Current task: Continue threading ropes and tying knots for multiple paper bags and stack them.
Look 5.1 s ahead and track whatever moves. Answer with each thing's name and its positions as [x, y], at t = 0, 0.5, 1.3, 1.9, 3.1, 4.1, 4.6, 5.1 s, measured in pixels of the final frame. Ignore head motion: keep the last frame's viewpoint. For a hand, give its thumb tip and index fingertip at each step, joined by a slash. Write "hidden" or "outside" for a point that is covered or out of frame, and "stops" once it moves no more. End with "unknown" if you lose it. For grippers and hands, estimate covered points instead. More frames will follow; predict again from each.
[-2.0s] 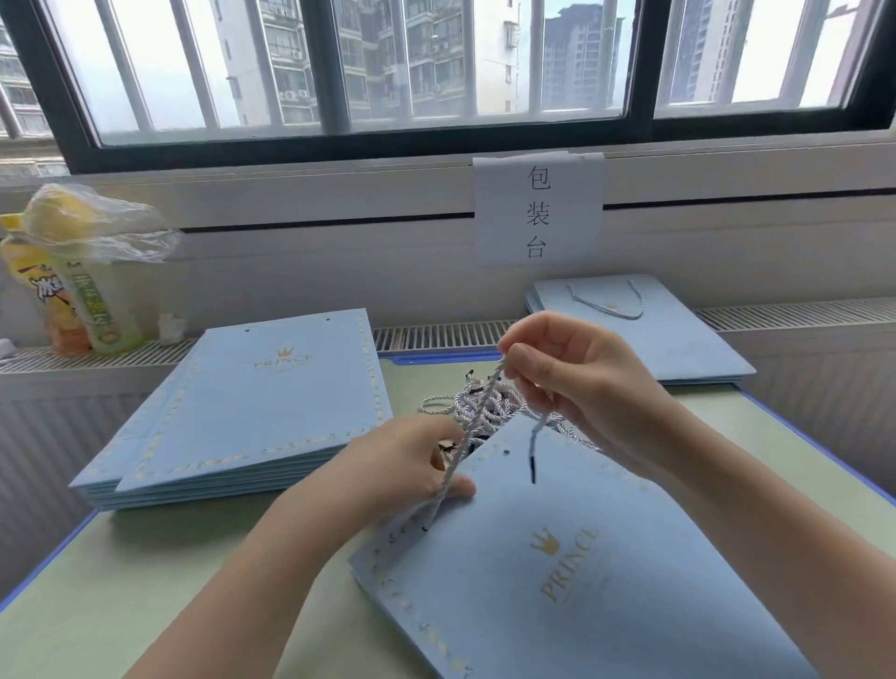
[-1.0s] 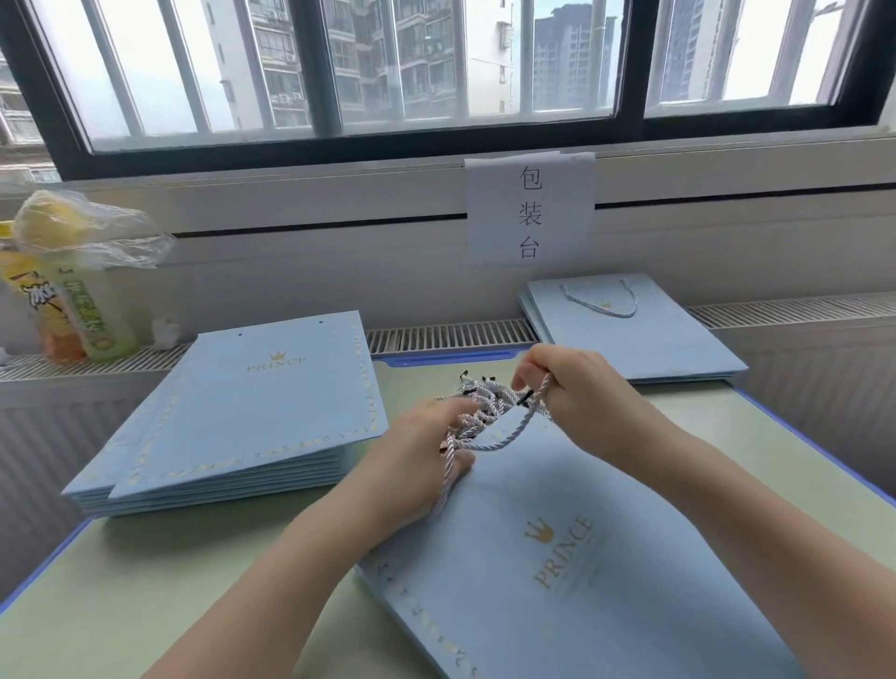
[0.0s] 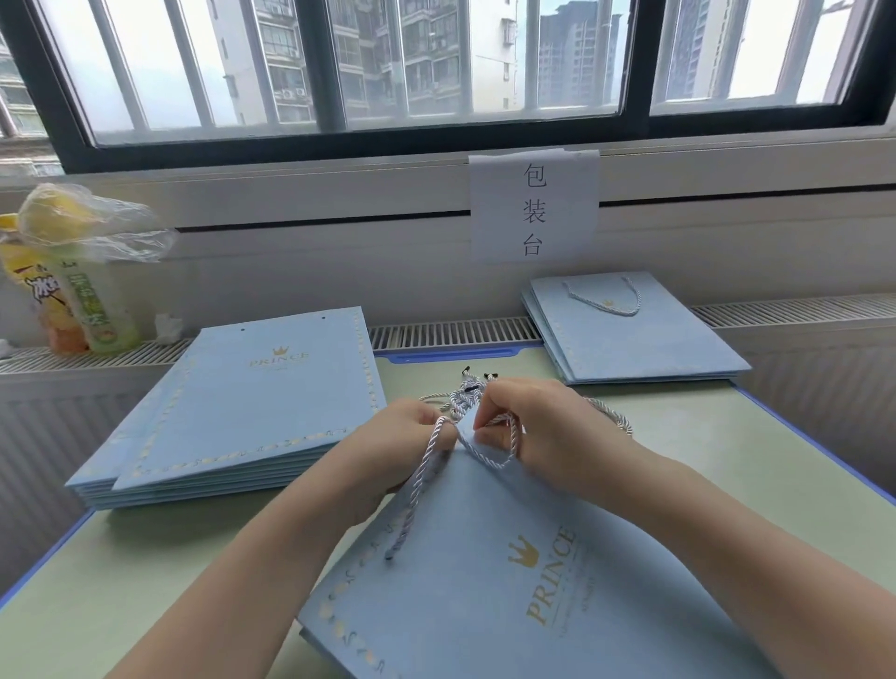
light blue PRINCE paper bag: [563, 591] [560, 592] [554, 583] [555, 584] [593, 559] [586, 572] [570, 579] [568, 581]
twisted silver rope with black tips: [459, 434] [458, 420] [451, 391] [440, 427] [567, 340] [514, 448] [496, 474] [493, 477]
left hand: [459, 444]/[465, 456] [466, 436]/[460, 449] [482, 393]/[473, 429] [476, 452]/[487, 436] [477, 391]/[500, 419] [472, 458]/[472, 434] [462, 420]/[491, 423] [467, 430]/[490, 425]
right hand: [474, 429]/[479, 427] [473, 419]/[483, 420] [479, 404]/[483, 402] [478, 413]/[472, 414] [586, 288]/[576, 311] [526, 370]/[488, 382] [490, 395]/[485, 398] [485, 403]/[484, 405]

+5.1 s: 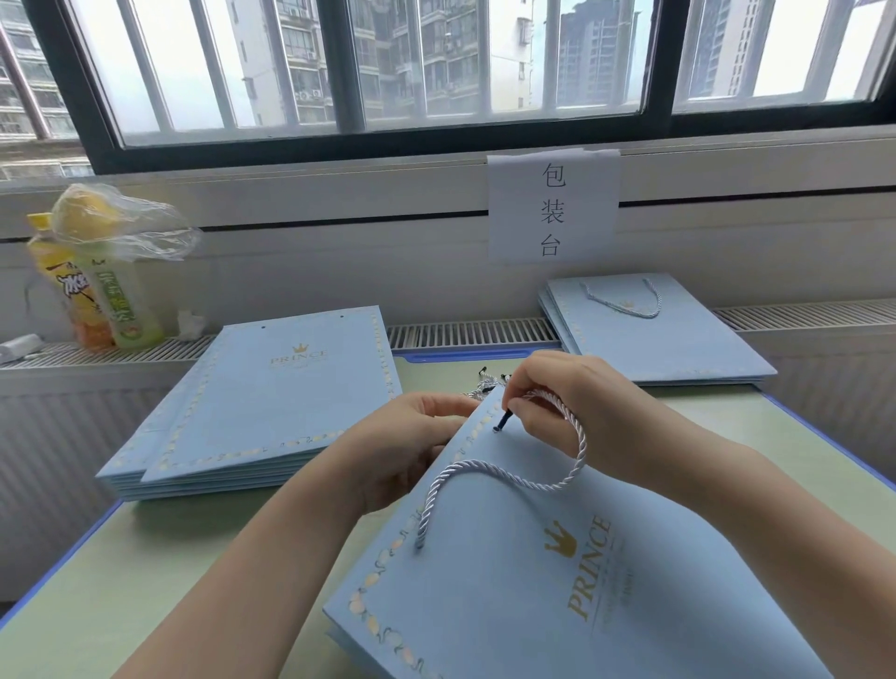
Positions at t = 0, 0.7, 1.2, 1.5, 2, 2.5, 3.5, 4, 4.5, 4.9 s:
light blue PRINCE paper bag: [591, 585] [596, 583] [598, 582] [601, 585] [607, 593] [611, 591] [625, 547] [663, 515] [571, 462] [480, 353]
twisted silver rope with black tips: [514, 479] [518, 468] [523, 462] [524, 466] [530, 470] [532, 474] [564, 411] [591, 398] [544, 365] [474, 329]
left hand: [488, 431]/[510, 427] [494, 424]/[513, 419] [485, 422]/[506, 423] [493, 421]/[513, 418] [508, 447]/[522, 437] [513, 455]/[525, 445] [484, 356]/[519, 381] [470, 412]/[519, 392] [382, 356]/[410, 344] [325, 324]/[334, 310]
right hand: [506, 404]/[505, 406] [498, 398]/[494, 406] [508, 395]/[505, 405] [504, 415]/[499, 418] [509, 409]/[503, 412] [507, 416]/[499, 415] [558, 321]/[549, 321] [599, 301]/[577, 293] [544, 377]/[524, 373] [481, 453]/[465, 356]

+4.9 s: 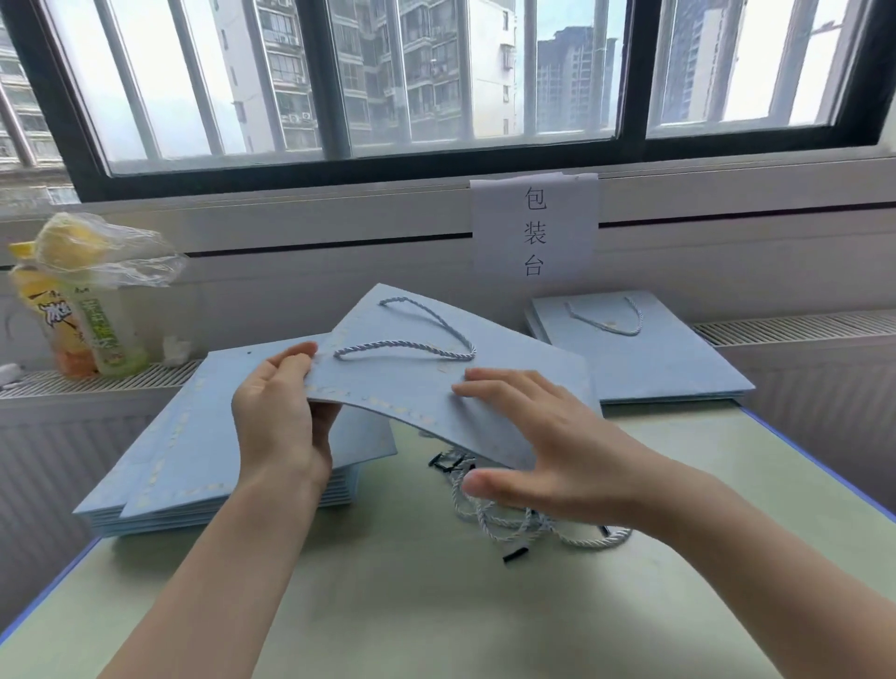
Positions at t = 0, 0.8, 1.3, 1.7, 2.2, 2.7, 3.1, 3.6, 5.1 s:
light blue PRINCE paper bag: [462, 378] [518, 233] [453, 390] [439, 425] [492, 470] [562, 567] [565, 569] [568, 568] [560, 603]
twisted silver rope with black tips: hidden hidden hidden [603, 505] [580, 376] [582, 420] [504, 401] [578, 441] [632, 468]
left hand: [309, 352]/[318, 339] [362, 327]/[358, 311] [355, 343]/[365, 321] [346, 367]/[358, 351] [381, 401]/[404, 360] [459, 418]/[450, 396] [450, 412]/[443, 403] [447, 415]/[446, 397] [434, 376]/[465, 422]
right hand: [463, 480]/[448, 382] [619, 298]/[625, 328] [560, 348]/[563, 384] [568, 447]/[555, 438] [621, 309]/[593, 303] [527, 348]/[525, 358] [503, 402]/[491, 405] [504, 397]/[493, 401] [463, 445]/[460, 442]

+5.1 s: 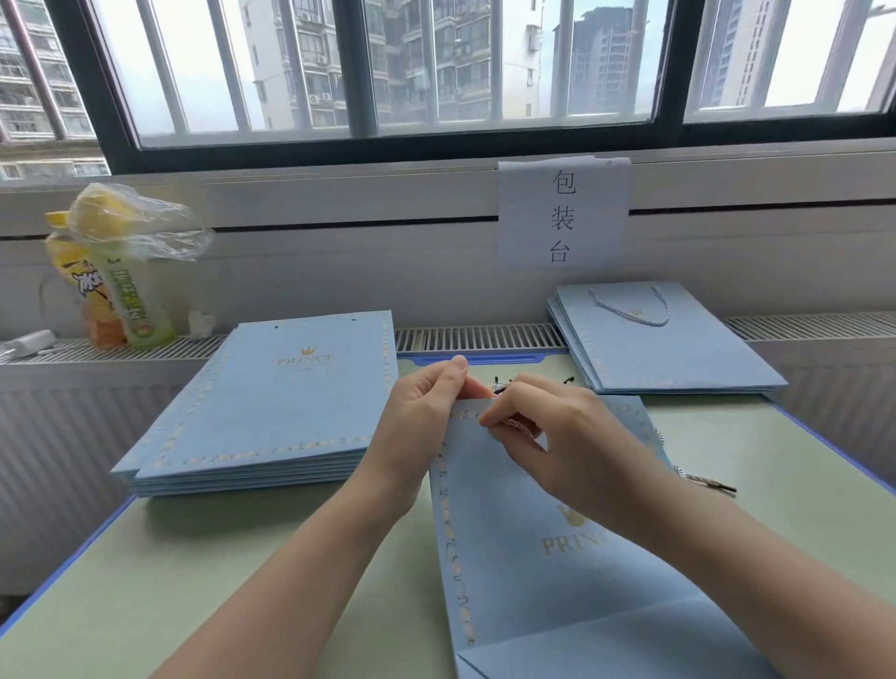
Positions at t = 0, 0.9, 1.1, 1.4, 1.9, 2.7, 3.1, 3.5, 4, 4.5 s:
twisted silver rope with black tips: [665, 455] [653, 431] [651, 430] [643, 425] [496, 429] [514, 389] [508, 399] [526, 357] [496, 345] [544, 434]
left hand: [463, 355]/[493, 402] [444, 349]/[460, 394] [462, 348]/[464, 422] [470, 350]/[466, 428] [477, 368]/[427, 413] [492, 378]/[490, 405] [510, 428]/[529, 400] [491, 374]/[505, 396] [418, 364]/[429, 385] [463, 389]/[439, 436]
right hand: [490, 425]/[487, 422] [490, 422]/[499, 418] [489, 425]/[494, 422] [484, 431]/[494, 426] [487, 439]/[504, 425] [532, 361]/[525, 368] [513, 386]/[509, 379] [573, 337]/[549, 339] [613, 312]/[609, 302] [614, 315]/[597, 322]

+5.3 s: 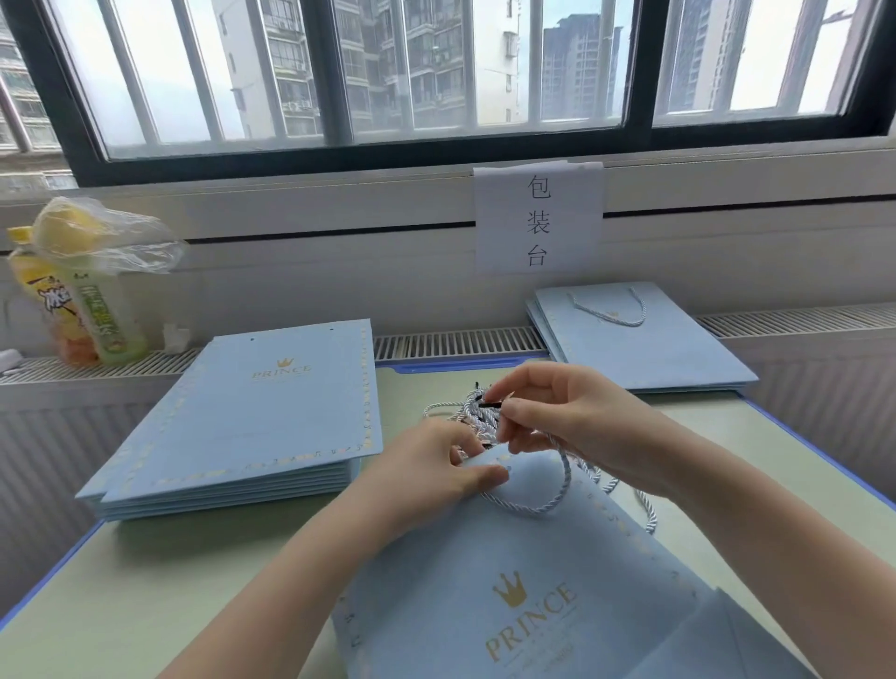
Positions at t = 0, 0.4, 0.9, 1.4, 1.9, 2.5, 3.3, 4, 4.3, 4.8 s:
light blue PRINCE paper bag: [546, 616] [537, 622] [537, 624] [531, 623] [533, 622] [533, 625] [533, 625] [575, 544] [570, 527] [525, 466]
twisted silver rope with black tips: [532, 510] [500, 518] [490, 521] [486, 527] [491, 518] [488, 523] [486, 520] [610, 362] [617, 347] [532, 361]
left hand: [510, 463]/[490, 468] [501, 471]/[478, 478] [501, 461]/[491, 470] [480, 462]/[490, 472] [482, 452]/[499, 453] [476, 453]/[493, 451] [472, 449]/[480, 448] [457, 383]/[430, 347] [461, 399]/[478, 404] [396, 364]/[415, 359]
right hand: [500, 408]/[484, 408] [487, 439]/[489, 444] [476, 440]/[480, 442] [477, 448]/[486, 451] [481, 428]/[483, 441] [485, 449]/[480, 453] [483, 446]/[473, 452] [682, 302]/[667, 280] [658, 284]/[651, 275] [594, 313]/[585, 315]

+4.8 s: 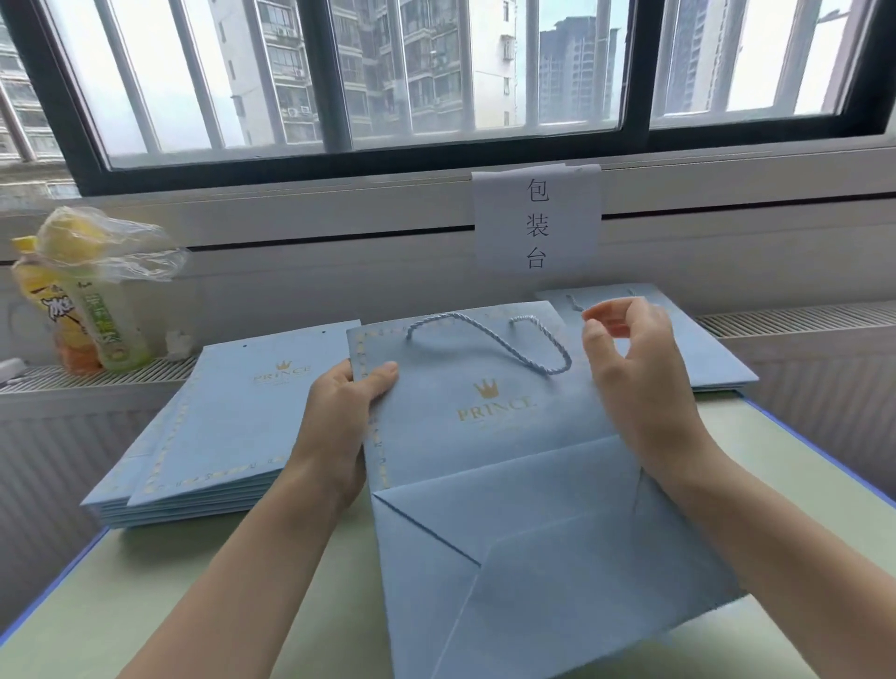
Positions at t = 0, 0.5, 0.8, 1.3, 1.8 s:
light blue PRINCE paper bag: [525, 469] [516, 542] [514, 569] [545, 593] [545, 571]
twisted silver rope with black tips: [532, 364] [587, 492] [571, 526] [626, 586] [607, 527]
left hand: [397, 369]/[415, 364] [430, 380]/[468, 393] [448, 383]/[445, 416] [497, 412]/[490, 430] [468, 385]/[474, 341]
right hand: [593, 316]/[584, 318] [563, 339]/[609, 394] [532, 364]/[590, 403] [490, 386]/[554, 432] [546, 343]/[590, 406]

